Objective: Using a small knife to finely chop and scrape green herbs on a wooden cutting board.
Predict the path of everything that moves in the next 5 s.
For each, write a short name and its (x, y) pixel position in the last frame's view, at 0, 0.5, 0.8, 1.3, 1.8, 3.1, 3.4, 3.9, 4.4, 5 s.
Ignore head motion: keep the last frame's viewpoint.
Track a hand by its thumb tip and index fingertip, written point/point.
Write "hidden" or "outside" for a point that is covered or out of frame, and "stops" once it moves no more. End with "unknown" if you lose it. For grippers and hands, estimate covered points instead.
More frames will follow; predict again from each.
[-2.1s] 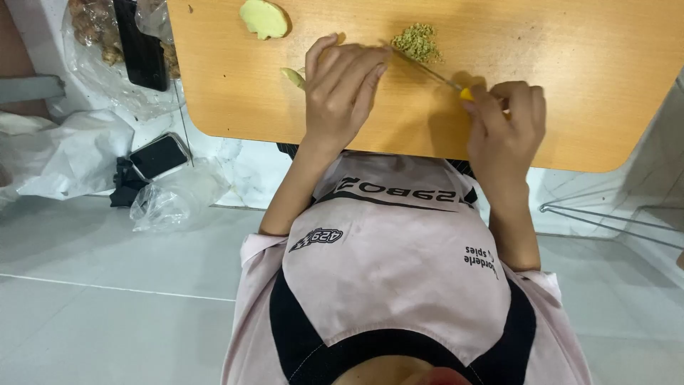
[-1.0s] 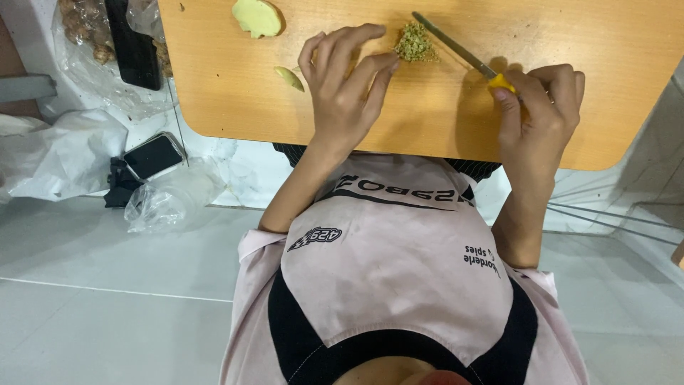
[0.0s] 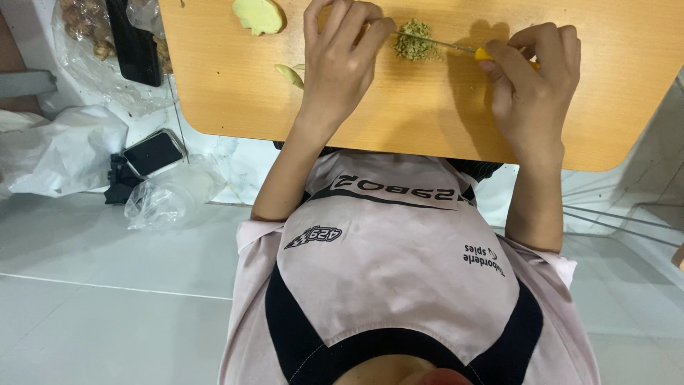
small knife with yellow handle: (478, 51) (479, 45) (480, 41) (477, 49) (475, 58) (482, 34) stops
left hand: (384, 26)/(392, 24) (379, 28)/(389, 24) (381, 25)/(387, 24) (381, 23)/(387, 23) (385, 21)/(385, 20) (391, 28)/(387, 31) (387, 28)/(384, 33) stops
right hand: (485, 52)/(483, 46) (487, 41)/(487, 33) (493, 32)/(496, 30) (480, 36)/(492, 39) (474, 45)/(490, 50) (491, 19)/(495, 33) (491, 22)/(494, 40) (486, 23)/(497, 33) (493, 21)/(502, 33) (489, 25)/(495, 29)

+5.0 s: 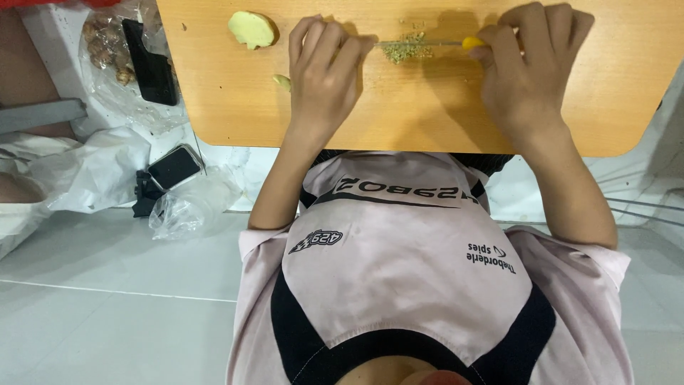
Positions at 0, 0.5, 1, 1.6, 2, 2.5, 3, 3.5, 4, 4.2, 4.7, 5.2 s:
small pile of chopped green bits: (405, 47) (401, 32) stops

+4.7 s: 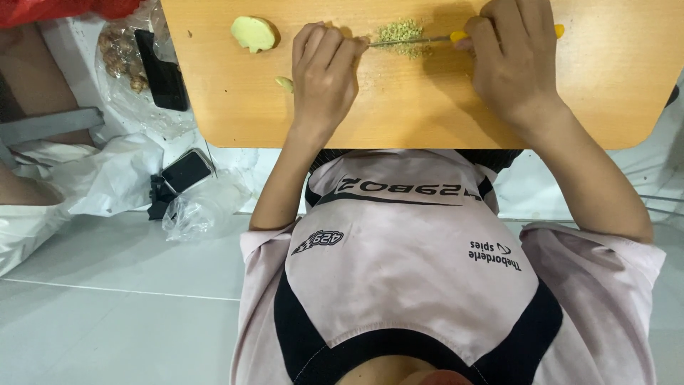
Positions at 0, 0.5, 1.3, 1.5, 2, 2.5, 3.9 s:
small knife with yellow handle: (453, 37) (453, 30) (452, 19) (453, 18) (452, 20) (447, 21) (449, 14)
left hand: (363, 40)/(362, 44) (364, 35)/(360, 46) (362, 35)/(359, 45) (364, 32)/(361, 41) (362, 31)/(359, 37) (355, 31)/(356, 37) (361, 28)/(359, 30)
right hand: (458, 21)/(469, 36) (458, 22)/(468, 29) (462, 1)/(462, 6) (460, 10)/(466, 14) (457, 10)/(468, 19) (450, 8)/(467, 19) (455, 2)/(458, 4)

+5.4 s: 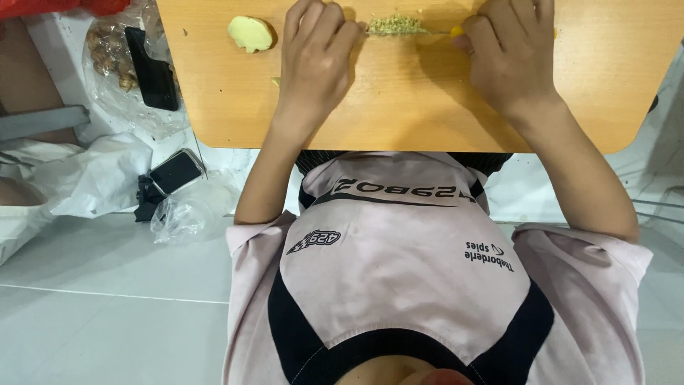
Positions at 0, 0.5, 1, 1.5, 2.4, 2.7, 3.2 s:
small knife with yellow handle: (453, 32) (447, 22) (452, 23) outside (467, 112) (487, 10) outside
small pile of chopped green bits: (395, 26) (395, 17) outside outside hidden hidden hidden
left hand: (364, 25)/(358, 30) (358, 20)/(355, 28) (355, 23)/(358, 22) outside (380, 108)/(388, 95) outside outside
right hand: (456, 25)/(466, 31) (448, 9)/(461, 21) (466, 22)/(459, 45) outside (480, 100)/(482, 105) (486, 7)/(503, 19) outside

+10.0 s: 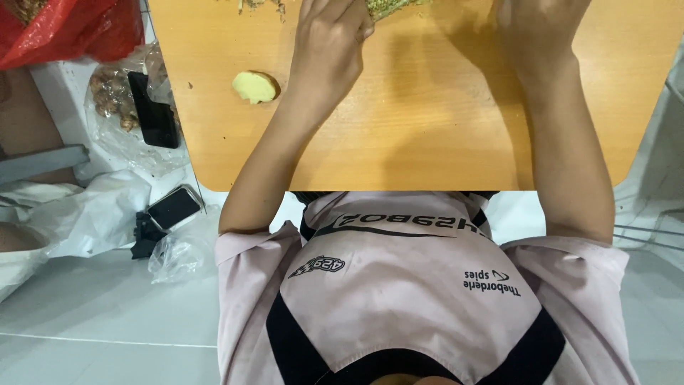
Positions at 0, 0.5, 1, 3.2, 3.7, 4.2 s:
small knife with yellow handle: (398, 4) (388, 6) outside (375, 4) stops
left hand: (358, 22)/(363, 36) (355, 21)/(360, 30) (354, 26)/(365, 33) (348, 19)/(358, 30) (352, 18)/(358, 31) (355, 14)/(358, 21)

